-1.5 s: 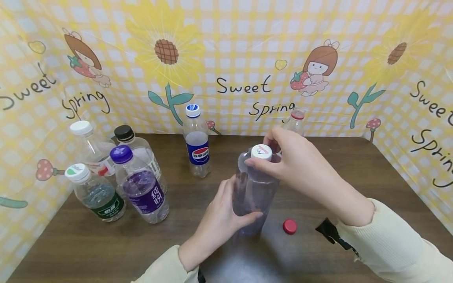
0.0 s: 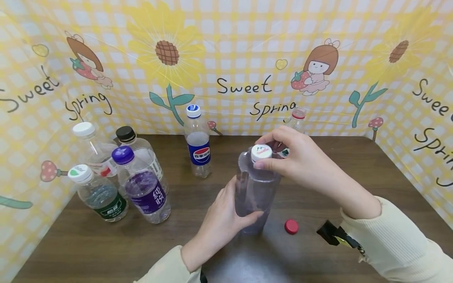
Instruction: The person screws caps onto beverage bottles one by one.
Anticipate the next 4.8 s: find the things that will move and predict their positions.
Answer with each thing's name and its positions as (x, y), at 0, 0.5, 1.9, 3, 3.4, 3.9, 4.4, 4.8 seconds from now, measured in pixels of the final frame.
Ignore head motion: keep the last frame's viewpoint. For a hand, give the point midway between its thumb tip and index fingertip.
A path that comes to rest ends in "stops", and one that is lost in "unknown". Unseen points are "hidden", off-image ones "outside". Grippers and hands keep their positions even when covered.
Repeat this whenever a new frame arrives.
tall clear purplish bottle: (256, 192) (256, 192) (255, 190) (245, 154) (245, 142) (242, 138) stops
white printed bottle cap: (261, 153) (262, 153) (260, 152) (248, 116) (248, 105) (243, 103) stops
left hand: (244, 192) (244, 193) (243, 193) (234, 157) (233, 144) (231, 140) stops
right hand: (247, 156) (247, 155) (248, 154) (293, 183) (286, 216) (280, 223) stops

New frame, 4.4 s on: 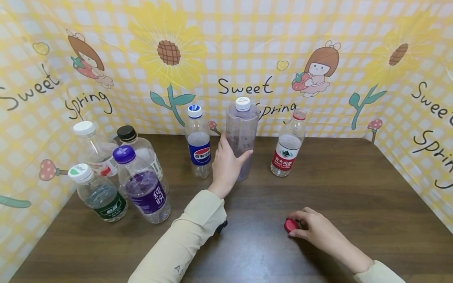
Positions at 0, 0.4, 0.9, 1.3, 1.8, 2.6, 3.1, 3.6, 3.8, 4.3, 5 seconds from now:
water bottle with red and white label: (288, 146) (288, 146) (288, 146) (288, 146) (289, 145) (291, 143) (289, 148) (287, 155) (285, 164) (268, 192) (260, 200)
red bottle cap: (291, 226) (291, 226) (293, 225) (295, 224) (293, 225) (294, 225) (297, 219) (309, 202) (315, 194) (315, 166) (283, 155)
left hand: (231, 140) (231, 139) (256, 155) (272, 153) (273, 147) (277, 144) (277, 149) (275, 151) (273, 159) (258, 186) (251, 197)
right hand: (279, 225) (280, 227) (282, 225) (284, 225) (283, 226) (283, 226) (286, 220) (298, 201) (303, 192) (301, 166) (269, 156)

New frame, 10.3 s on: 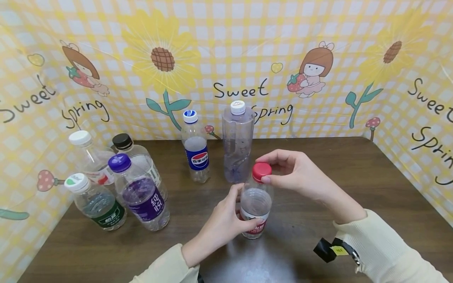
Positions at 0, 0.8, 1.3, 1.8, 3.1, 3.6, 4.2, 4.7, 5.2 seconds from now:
water bottle with red and white label: (256, 204) (254, 200) (253, 201) (253, 199) (253, 198) (253, 195) stops
red bottle cap: (262, 171) (260, 165) (259, 167) (258, 166) (258, 165) (257, 162) stops
left hand: (247, 202) (245, 197) (247, 200) (247, 199) (246, 197) (244, 193) (244, 192) (241, 187) unknown
right hand: (251, 171) (249, 166) (248, 168) (248, 165) (248, 166) (247, 162) (247, 159) (257, 149) unknown

